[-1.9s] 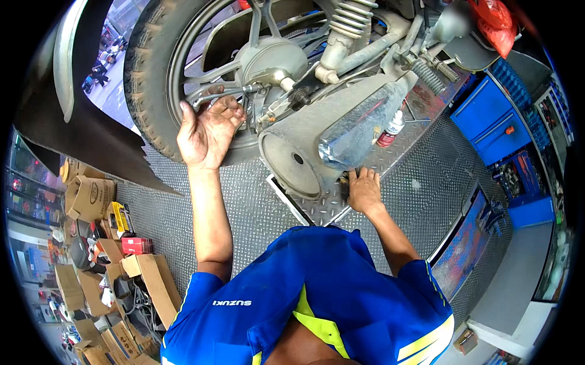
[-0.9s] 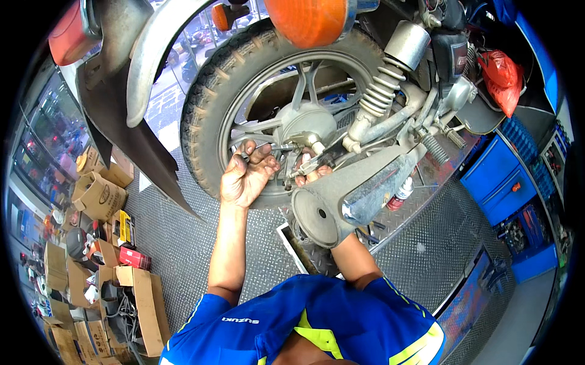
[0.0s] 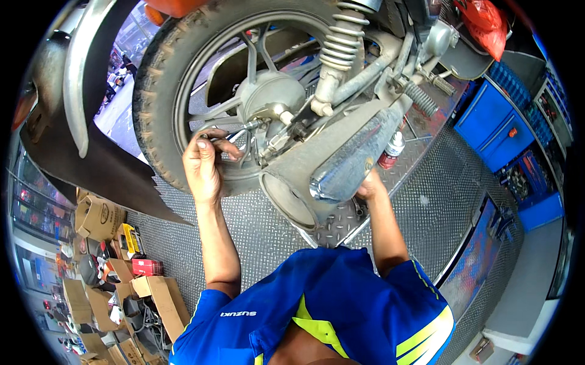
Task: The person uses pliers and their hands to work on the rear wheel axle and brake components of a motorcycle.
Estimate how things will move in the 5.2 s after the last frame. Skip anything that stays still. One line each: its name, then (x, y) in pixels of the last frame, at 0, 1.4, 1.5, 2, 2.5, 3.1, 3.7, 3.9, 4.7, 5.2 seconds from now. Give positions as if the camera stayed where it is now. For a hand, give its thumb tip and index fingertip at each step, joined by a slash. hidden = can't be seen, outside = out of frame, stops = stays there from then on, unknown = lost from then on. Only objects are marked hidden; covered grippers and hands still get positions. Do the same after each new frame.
long-nose pliers with yellow and black handles: (359, 207) (359, 207) (359, 207) (359, 207) (358, 198) (357, 192) (392, 190) (387, 204) (164, 208) (166, 205)
left hand: (202, 139)/(223, 133) (255, 128)/(249, 121) (256, 126)/(249, 122) (254, 118)/(248, 125) (224, 132)/(219, 135) (331, 205)/(325, 202) (336, 191)/(334, 188) (342, 200)/(344, 188) (287, 147)/(280, 138) (283, 129)/(275, 129)
right hand: (344, 155)/(339, 150) (271, 154)/(273, 132) (274, 161)/(272, 148) (273, 176)/(270, 175) (345, 190)/(348, 177) (359, 195)/(361, 182) (373, 206)/(366, 202) (373, 221)/(365, 220) (244, 184)/(233, 179) (252, 175)/(232, 176)

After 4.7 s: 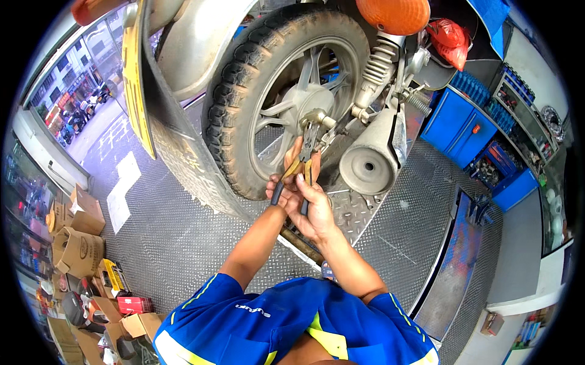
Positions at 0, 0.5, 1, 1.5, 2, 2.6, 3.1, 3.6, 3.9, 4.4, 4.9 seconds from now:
long-nose pliers with yellow and black handles: (301, 164) (304, 160) (312, 154) (317, 154) (323, 154) (325, 161) (323, 162) (322, 163) (324, 162) (328, 163) (329, 170)
metal brake lever arm: (306, 139) (309, 132) (311, 131) (310, 132) (313, 131) stops
left hand: (314, 151)/(309, 143) (312, 136)/(304, 135) (312, 134)/(303, 136) (312, 136)/(302, 136) (312, 133)/(308, 142) (315, 133)/(307, 148) (313, 135)/(311, 147) (302, 132)/(307, 147) stops
right hand: (300, 176)/(285, 174) (305, 168)/(287, 170) (306, 163)/(284, 163) (304, 164)/(274, 164) (303, 173)/(273, 172) (308, 195)/(285, 192) (308, 201)/(284, 198) (310, 204)/(288, 201) (310, 206)/(289, 200) (313, 202)/(298, 193) (315, 203)/(304, 192)

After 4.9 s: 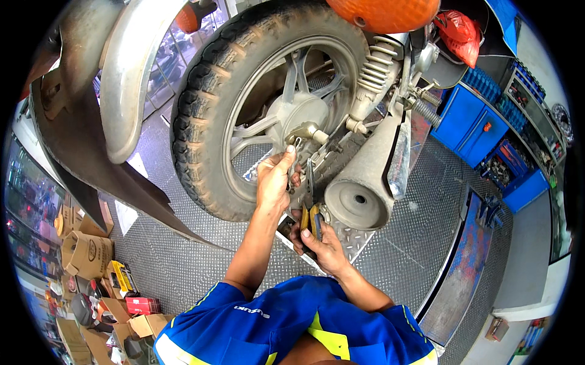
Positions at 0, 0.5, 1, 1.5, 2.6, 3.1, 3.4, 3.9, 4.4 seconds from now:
long-nose pliers with yellow and black handles: (309, 206) (311, 209) (307, 187) (306, 180) (302, 173) (298, 177) (300, 172) (312, 193) (312, 192)
left hand: (292, 146)/(295, 160) (290, 149)/(297, 158) (291, 149)/(297, 154) (293, 151)/(301, 157) (294, 147)/(299, 157) (292, 147)/(298, 159) (292, 151)/(298, 167) (290, 152)/(299, 168) (299, 158)/(300, 160)
right hand: (304, 230)/(295, 213) (304, 238)/(296, 229) (310, 208)/(292, 209) (312, 192)/(292, 192) (307, 188)/(286, 196) (309, 189)/(279, 196) (310, 187)/(283, 195) (320, 210)/(298, 206) (317, 212)/(294, 211)

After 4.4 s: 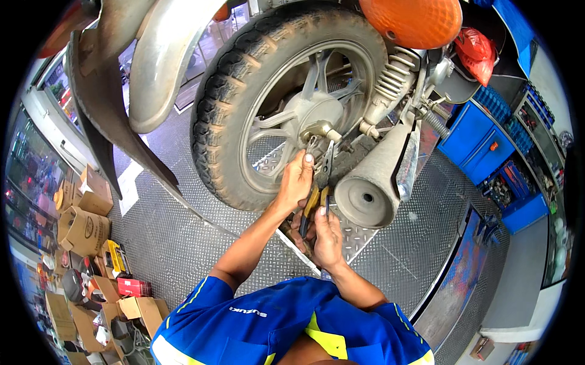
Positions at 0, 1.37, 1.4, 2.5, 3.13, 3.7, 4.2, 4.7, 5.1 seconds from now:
long-nose pliers with yellow and black handles: (320, 188) (322, 183) (322, 183) (327, 226) (347, 235) (345, 229) (344, 225) stops
metal brake lever arm: (311, 151) (308, 149) (308, 149) (305, 153) (299, 155) (300, 154) (305, 152) stops
left hand: (310, 154)/(310, 157) (303, 147)/(308, 164) (303, 147)/(308, 164) (300, 172)/(298, 163) (301, 182)/(289, 175) (304, 180)/(292, 174) (308, 180)/(295, 174) stops
right hand: (324, 207)/(300, 204) (327, 203)/(303, 200) (327, 203)/(303, 200) (330, 243)/(319, 243) (340, 242)/(351, 225) (340, 225)/(345, 211) (338, 177)/(339, 174) (321, 163)/(316, 166) (324, 164)/(317, 163)

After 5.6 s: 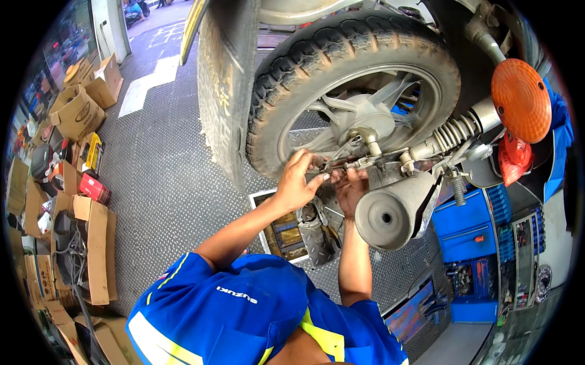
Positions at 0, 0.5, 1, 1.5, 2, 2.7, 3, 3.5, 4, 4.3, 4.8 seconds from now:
left hand: (326, 177)/(320, 160) (326, 174)/(320, 164) (328, 173)/(324, 165) (329, 174)/(324, 167) (328, 173)/(323, 164) (297, 181)/(286, 160) (313, 218)/(309, 204) (327, 209)/(329, 195) (341, 219)/(345, 211) (341, 223)/(342, 213) (333, 220)/(333, 216)
right hand: (348, 167)/(351, 159) (350, 169)/(352, 162) (350, 168)/(352, 164) (349, 167)/(349, 162) (351, 168)/(350, 165) (329, 190)/(331, 177) (363, 217)/(363, 218) (339, 226)/(345, 226) (337, 218)/(343, 209) (342, 228)/(344, 221) (333, 222)/(337, 224)

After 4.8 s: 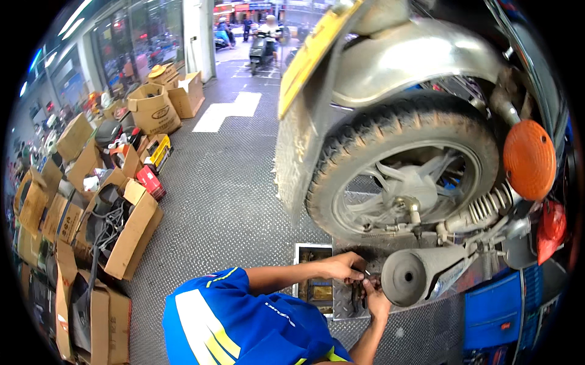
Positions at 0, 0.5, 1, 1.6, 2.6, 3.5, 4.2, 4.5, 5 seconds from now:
long-nose pliers with yellow and black handles: (355, 295) (355, 295) (355, 295) (355, 295) hidden (367, 234) (351, 231) (354, 230) (351, 286)
small metal bolt: (366, 273) (372, 211) (397, 199) stops
left hand: (364, 277)/(365, 274) (372, 215)/(374, 208) (394, 201)/(395, 195) (390, 198)/(392, 192) (374, 205)/(371, 195) (356, 227)/(357, 223) (350, 232)/(352, 223) (352, 230)/(355, 221) (361, 220)/(359, 205)
right hand: (364, 280)/(367, 283) (355, 274)/(355, 277) (356, 286)/(366, 275) (389, 286)/(391, 288) (355, 299)/(368, 286) (357, 238)/(355, 225) (339, 241)/(339, 226) (349, 237)/(347, 223) (345, 296)/(359, 278)

